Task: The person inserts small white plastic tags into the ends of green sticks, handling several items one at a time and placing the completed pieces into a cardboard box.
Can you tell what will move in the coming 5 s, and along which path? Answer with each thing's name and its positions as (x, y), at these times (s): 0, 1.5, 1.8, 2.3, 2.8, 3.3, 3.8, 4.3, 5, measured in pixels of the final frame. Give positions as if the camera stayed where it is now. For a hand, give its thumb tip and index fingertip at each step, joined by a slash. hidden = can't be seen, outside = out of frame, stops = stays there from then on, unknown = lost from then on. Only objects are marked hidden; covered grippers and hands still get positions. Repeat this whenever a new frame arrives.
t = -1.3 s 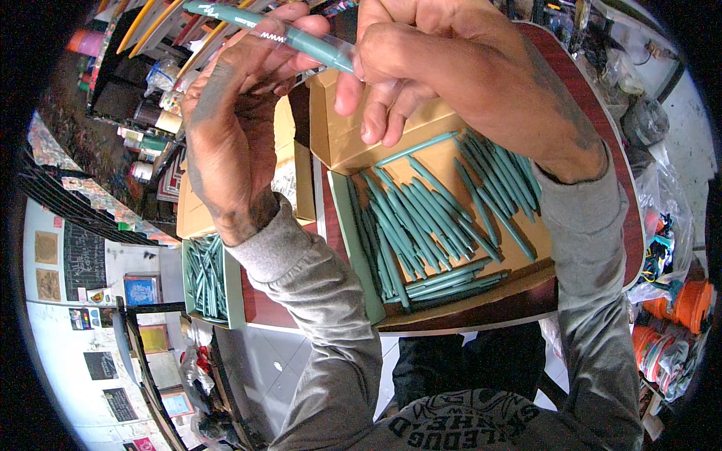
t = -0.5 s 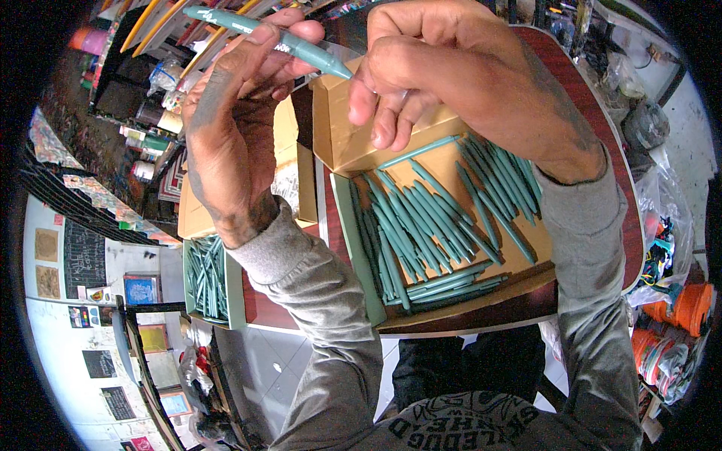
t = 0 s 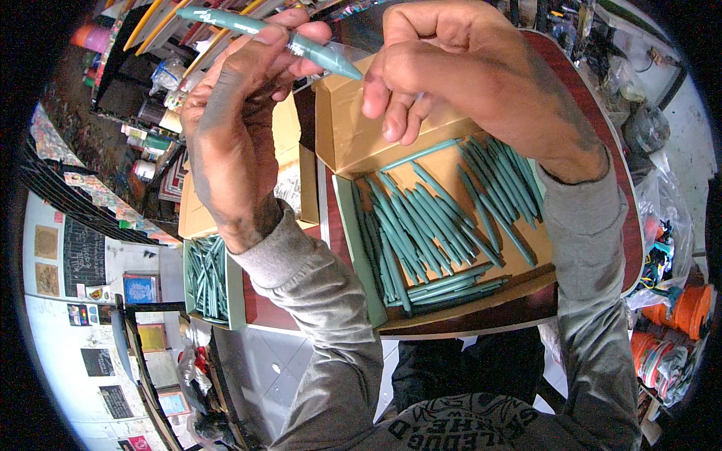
green pen with white lettering: (274, 35) (307, 28) (308, 16) (315, 12) (303, 14) (333, 4) (257, 28) outside (438, 15)
left hand: (222, 56)/(262, 24) (349, 56)/(361, 39) (344, 47)/(358, 33) (336, 64)/(365, 30) (285, 13)/(326, 7) (360, 33)/(350, 11) (239, 12)/(314, 51) outside (433, 71)/(437, 40)
right hand: (391, 69)/(421, 88) (373, 84)/(383, 92) (373, 80)/(372, 94) (369, 74)/(360, 82) (363, 99)/(352, 91) (369, 91)/(363, 76) (360, 123)/(342, 91) (376, 83)/(353, 70) outside/(427, 4)

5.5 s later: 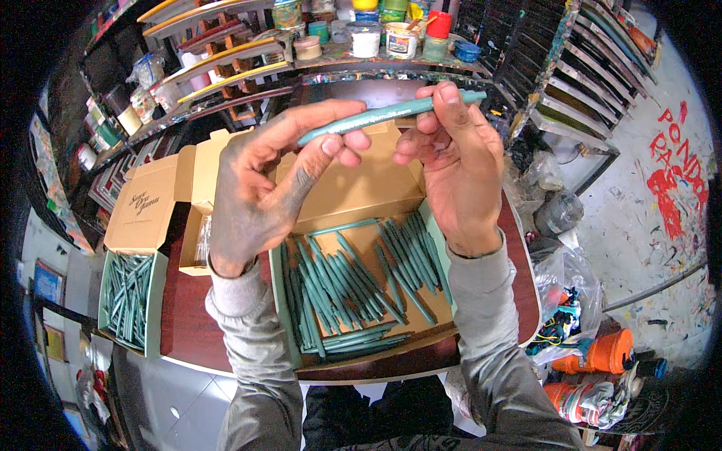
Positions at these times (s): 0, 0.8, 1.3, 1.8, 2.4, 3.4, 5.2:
green pen with white lettering: (389, 113) (304, 97) (289, 120) (300, 131) (368, 181) (342, 160) (360, 172)
left hand: (343, 142)/(355, 110) (307, 103)/(321, 108) (245, 75)/(295, 76) (252, 94)/(298, 88) (354, 119)/(377, 132) (308, 127)/(348, 131) (340, 144)/(351, 132)
right hand: (458, 90)/(427, 99) (358, 147)/(330, 165) (344, 165)/(316, 193) (375, 204)/(360, 189) (352, 175)/(352, 174) (349, 192)/(355, 186) (352, 201)/(370, 147)

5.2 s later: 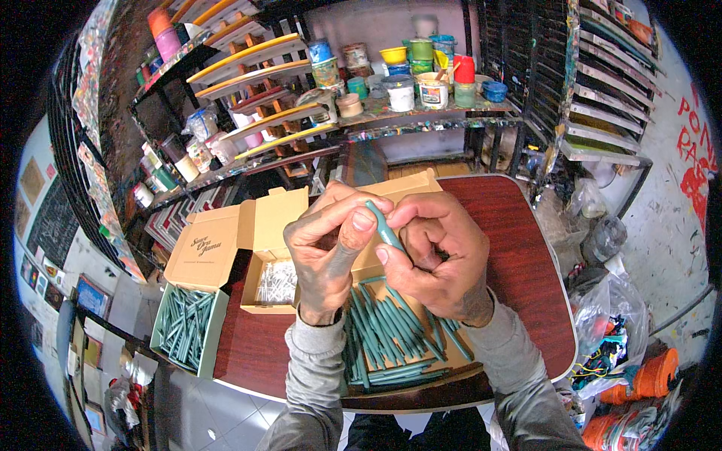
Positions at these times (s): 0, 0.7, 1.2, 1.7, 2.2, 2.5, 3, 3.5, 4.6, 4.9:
green pen with white lettering: (389, 236) (388, 242) (390, 233) (394, 238) (391, 243) (392, 244) (397, 249) (404, 235) (397, 242) (399, 241)
left hand: (371, 217)/(381, 204) (373, 225)/(384, 210) (383, 224)/(385, 204) (382, 223)/(385, 212) (378, 226)/(388, 216) (374, 227)/(387, 218) (372, 228)/(391, 218) (360, 214)/(374, 198) (371, 216)/(372, 211) (393, 227)/(384, 214)
right hand: (386, 257)/(395, 216) (388, 262)/(397, 224) (388, 259)/(400, 230) (385, 261)/(397, 224) (386, 266)/(402, 228) (383, 264)/(397, 227) (385, 260)/(399, 231) (401, 247)/(405, 229) (401, 259)/(405, 239) (409, 245)/(407, 235)

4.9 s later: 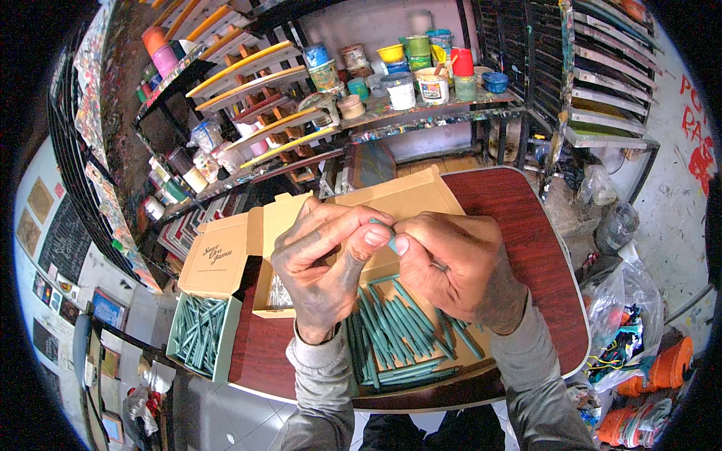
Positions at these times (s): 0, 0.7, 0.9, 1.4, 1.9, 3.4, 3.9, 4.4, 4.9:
green pen with white lettering: (393, 242) (408, 261) (391, 246) (381, 228) (399, 251) (393, 251) (378, 239) (378, 234) (375, 226)
strip of clear tape: hidden (402, 237) (400, 236) (394, 233) (400, 238) hidden (387, 239) (388, 237) (387, 231)
left hand: (385, 229)/(376, 216) (392, 231)/(386, 215) (385, 232)/(376, 216) (385, 235)/(379, 221) (398, 243)/(385, 227) (378, 239)/(368, 224) (388, 244)/(380, 228) (375, 228)/(370, 211) (375, 227)/(369, 211)
right hand: (403, 246)/(400, 236) (408, 239)/(411, 240) (403, 247)/(405, 235) (403, 248)/(405, 234) (411, 248)/(419, 234) (395, 262)/(406, 236) (399, 248)/(407, 244) (394, 243)/(402, 240) (385, 252)/(402, 237)

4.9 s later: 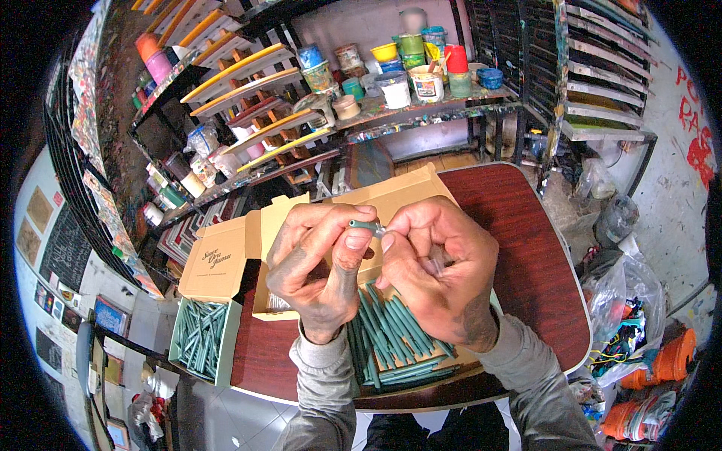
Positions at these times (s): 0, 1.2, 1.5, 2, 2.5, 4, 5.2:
green pen with white lettering: (368, 227) (331, 214) (325, 211) (327, 216) (332, 228) (193, 335) hidden
strip of clear tape: (380, 231) (370, 233) (369, 239) (362, 254) (359, 289) hidden hidden
left hand: (367, 228)/(361, 212) (276, 211)/(293, 186) (260, 204)/(277, 178) (257, 196)/(267, 170) (281, 185)/(293, 164) (185, 330)/(192, 325) unknown
right hand: (379, 253)/(395, 237) (389, 244)/(388, 243) (386, 249)/(389, 248) (393, 280)/(395, 276) (395, 327)/(403, 320) (558, 243)/(527, 241) (590, 416)/(590, 418)

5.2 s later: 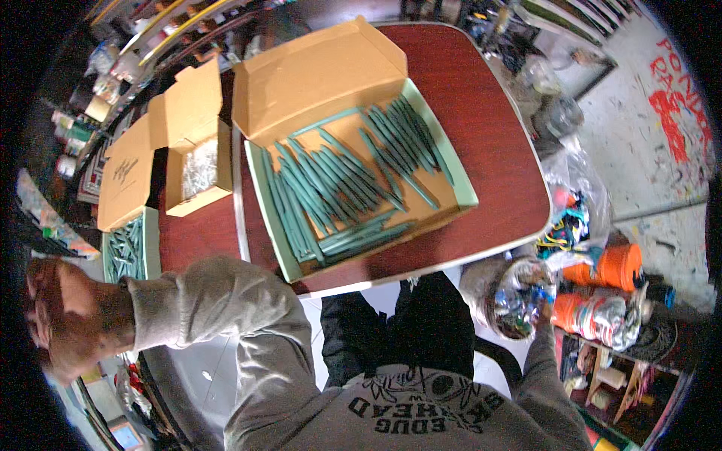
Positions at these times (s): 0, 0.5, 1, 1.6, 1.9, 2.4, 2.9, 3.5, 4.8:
plain green pen: hidden hidden hidden (305, 174) (287, 106) (319, 108) (306, 116) (299, 104) hidden
right hand: (542, 298)/(542, 301) (544, 282)/(552, 276) (410, 299)/(431, 274) (410, 287)/(418, 263) (427, 336)/(413, 309) (356, 100)/(347, 78) (351, 149)/(356, 134) (351, 143)/(351, 153) (204, 164)/(193, 169)

